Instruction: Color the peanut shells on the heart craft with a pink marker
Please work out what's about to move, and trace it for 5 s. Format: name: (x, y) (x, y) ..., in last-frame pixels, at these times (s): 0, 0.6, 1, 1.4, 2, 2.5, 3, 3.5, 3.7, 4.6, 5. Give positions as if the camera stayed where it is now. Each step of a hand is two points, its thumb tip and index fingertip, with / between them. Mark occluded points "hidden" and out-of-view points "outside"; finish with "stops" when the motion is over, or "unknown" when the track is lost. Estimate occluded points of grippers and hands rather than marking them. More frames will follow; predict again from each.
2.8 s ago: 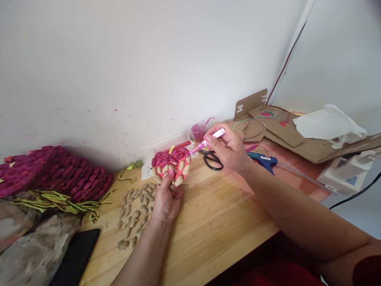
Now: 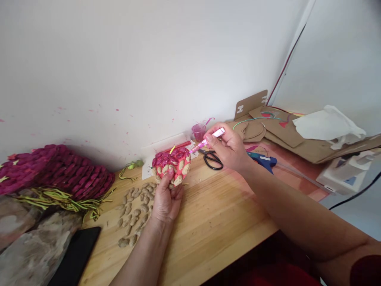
pink and white marker: (208, 140) (206, 142) (205, 143) (206, 141) (208, 140) (208, 141) (207, 140) (208, 140) (209, 139) (202, 146) (206, 140)

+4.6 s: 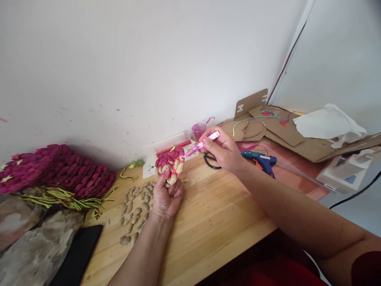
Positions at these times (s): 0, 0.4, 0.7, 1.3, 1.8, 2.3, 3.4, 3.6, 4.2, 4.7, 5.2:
pink and white marker: (202, 145) (205, 139) (203, 140) (199, 147) (203, 142) (205, 138) (201, 124) (201, 123) (215, 127) (205, 147) (204, 149)
left hand: (171, 168)/(167, 182) (172, 168)/(168, 180) (171, 168)/(166, 180) (172, 167)/(168, 178) (171, 168)/(168, 177) (174, 164)/(169, 177) (178, 165)/(174, 176) stops
right hand: (202, 137)/(204, 141) (205, 133)/(207, 136) (204, 133)/(207, 137) (198, 143)/(199, 144) (200, 140)/(202, 142) (204, 133)/(206, 135) (197, 125)/(201, 126) (197, 122)/(199, 123) (208, 118)/(217, 123) (203, 145)/(205, 145) (202, 146)/(203, 147)

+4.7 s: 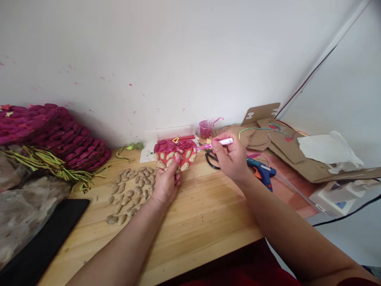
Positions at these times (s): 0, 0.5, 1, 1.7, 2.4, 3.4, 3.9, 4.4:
right hand: (214, 142)/(215, 142) (211, 143)/(212, 144) (213, 140)/(214, 142) (216, 138)/(216, 142) (220, 136)/(219, 140) stops

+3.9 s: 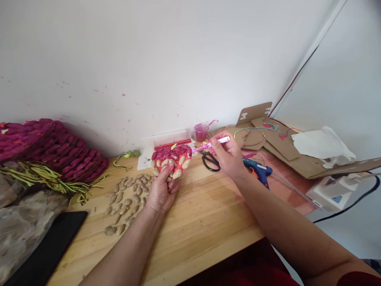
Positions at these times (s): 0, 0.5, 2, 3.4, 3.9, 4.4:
pink and white marker: (211, 145) (213, 145) (202, 154) stops
left hand: (178, 162)/(168, 172) (178, 164)/(167, 174) (177, 161)/(170, 167) (177, 161)/(168, 169) (176, 161)/(168, 170) (182, 163)/(175, 157)
right hand: (212, 139)/(213, 142) (212, 139)/(214, 143) (201, 152)/(203, 154) (200, 153)/(203, 154) (201, 151)/(204, 153) (198, 155)/(200, 156)

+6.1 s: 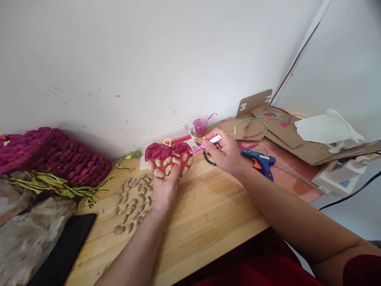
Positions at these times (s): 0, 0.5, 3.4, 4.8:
pink and white marker: (207, 144) (208, 144) (202, 152) (200, 154)
right hand: (202, 141)/(208, 143) (203, 142)/(208, 144) (197, 151)/(199, 152) (195, 154)/(199, 156)

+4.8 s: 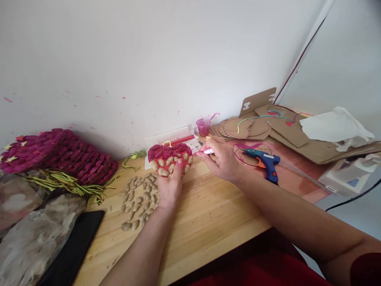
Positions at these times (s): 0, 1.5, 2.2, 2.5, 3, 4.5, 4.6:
left hand: (180, 159)/(176, 154) (184, 159)/(179, 154) (183, 159)/(178, 154) (181, 159)/(177, 153) (182, 161)/(180, 169) stops

